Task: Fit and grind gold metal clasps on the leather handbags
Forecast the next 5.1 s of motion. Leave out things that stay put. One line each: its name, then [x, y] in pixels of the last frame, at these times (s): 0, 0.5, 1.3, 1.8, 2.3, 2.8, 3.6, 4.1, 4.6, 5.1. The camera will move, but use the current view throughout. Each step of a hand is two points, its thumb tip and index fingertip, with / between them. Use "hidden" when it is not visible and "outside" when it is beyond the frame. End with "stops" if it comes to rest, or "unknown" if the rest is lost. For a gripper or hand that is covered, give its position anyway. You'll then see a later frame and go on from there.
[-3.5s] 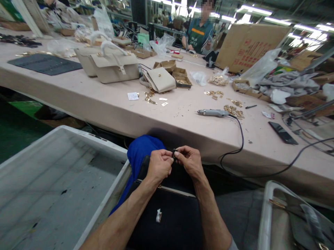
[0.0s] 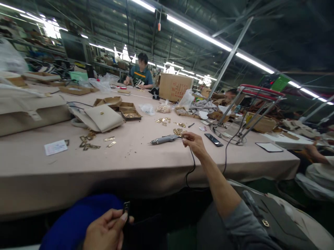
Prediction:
black leather strap tab with metal clasp: [126, 208] [125, 220] [123, 221] [122, 224] [126, 217] [123, 218] [115, 219] [115, 220] [118, 221] [122, 219]
gold rectangular clasp plate: [181, 136] [135, 208] [125, 217] [123, 219] [163, 175] [193, 146] stops
gold slotted clasp plate: [112, 144] [112, 144] [112, 144] [112, 144] [112, 144] [112, 144] [112, 144] [107, 149] [110, 171] [117, 211]
left hand: [131, 209]/[128, 219] [129, 221]/[129, 223] [125, 224]/[131, 218] [123, 228]/[132, 219] [124, 224]/[127, 222] [127, 219]/[126, 220] [115, 220]/[120, 225] [118, 220]/[120, 227] [121, 224]/[122, 226] [126, 219]/[127, 218]
right hand: [182, 140]/[182, 135] [134, 203]/[135, 201] [123, 212]/[125, 209] [120, 216]/[123, 212] [163, 173]/[165, 171] [197, 141]/[198, 141] [113, 146]/[110, 143] [112, 150]/[112, 150] [107, 154]/[107, 154] [117, 207]/[117, 202]

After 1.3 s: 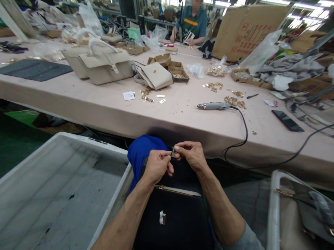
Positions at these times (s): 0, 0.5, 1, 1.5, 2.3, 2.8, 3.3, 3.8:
gold rectangular clasp plate: [174, 151] [173, 152] [211, 133] [253, 116] stops
gold slotted clasp plate: [162, 101] [162, 101] [162, 101] [162, 101] [162, 101] [159, 102] [164, 118] [172, 144]
left hand: [174, 156]/[177, 154] [173, 157]/[178, 155] [175, 155]/[175, 155] [177, 153]/[174, 154] [169, 150]/[170, 155] [171, 151]/[171, 156] [173, 154]/[172, 156] [176, 152]/[174, 153]
right hand: [175, 147]/[174, 147] [173, 148]/[173, 148] [214, 130]/[214, 130] [263, 111]/[265, 112] [163, 101]/[161, 98] [163, 104]/[163, 104] [161, 105]/[160, 105] [172, 142]/[171, 139]

